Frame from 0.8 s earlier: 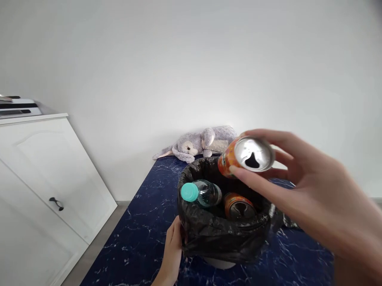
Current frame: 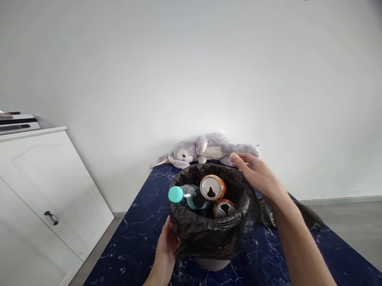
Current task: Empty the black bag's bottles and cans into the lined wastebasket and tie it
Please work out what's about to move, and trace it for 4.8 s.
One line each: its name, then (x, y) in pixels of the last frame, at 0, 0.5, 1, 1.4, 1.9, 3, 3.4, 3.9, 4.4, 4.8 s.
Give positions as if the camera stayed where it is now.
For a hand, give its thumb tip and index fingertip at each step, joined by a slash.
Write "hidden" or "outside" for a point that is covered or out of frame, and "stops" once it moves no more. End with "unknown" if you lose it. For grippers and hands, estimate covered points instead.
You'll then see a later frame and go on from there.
black bin liner bag: (210, 229) (206, 226) (215, 254) outside hidden hidden hidden hidden hidden hidden
left hand: (170, 218)/(180, 215) (158, 204)/(174, 195) (173, 202)/(174, 202) (164, 267)/(171, 253) outside/(88, 224) outside/(182, 223) (131, 260)/(176, 224) unknown
right hand: (232, 155)/(229, 159) (238, 174)/(228, 180) (239, 193)/(234, 183) (279, 225)/(264, 204) outside/(369, 178) outside/(316, 225) outside/(345, 209) unknown

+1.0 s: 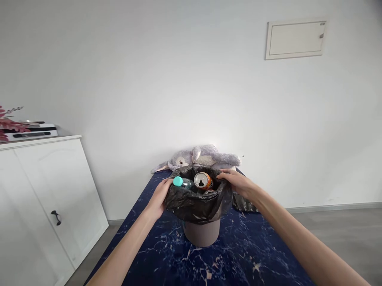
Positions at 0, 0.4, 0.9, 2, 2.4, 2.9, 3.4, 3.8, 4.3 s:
black bin liner bag: (199, 200) (206, 228) (212, 211) (216, 197) (217, 197) (216, 214) (211, 217) (212, 226) (211, 227)
left hand: (178, 178)/(178, 181) (176, 193)/(177, 197) (159, 180)/(151, 169) (186, 194)/(183, 183) (173, 168)/(183, 169) (222, 187)/(212, 170) (200, 168)/(198, 168) (211, 176)/(210, 198) (225, 204)/(221, 189)
right hand: (216, 178)/(214, 173) (229, 184)/(227, 180) (259, 169)/(250, 157) (247, 194)/(241, 180) (250, 165)/(240, 166) (209, 173)/(211, 179) (216, 177)/(225, 194) (207, 172)/(217, 188) (187, 195)/(200, 209)

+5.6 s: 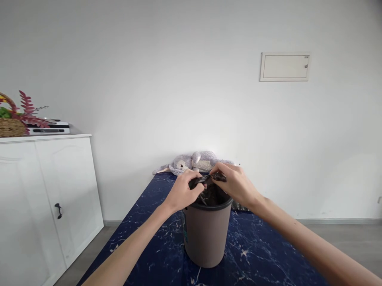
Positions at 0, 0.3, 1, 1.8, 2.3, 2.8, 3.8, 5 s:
black bin liner bag: (208, 191) (206, 191) (203, 192) (204, 189) (205, 188) (207, 191) (203, 189) (199, 188)
left hand: (204, 183)/(202, 189) (200, 170)/(207, 187) (209, 172)/(208, 176) (213, 164)/(209, 169) (203, 163)/(204, 170) (208, 173)/(206, 180) (206, 169)/(205, 174) (179, 162)/(184, 162)
right hand: (216, 178)/(213, 176) (219, 179)/(213, 180) (218, 179)/(205, 178) (210, 180)/(209, 177) (210, 176)/(213, 182) (212, 176)/(212, 181) (212, 185)/(211, 177) (207, 179)/(204, 180)

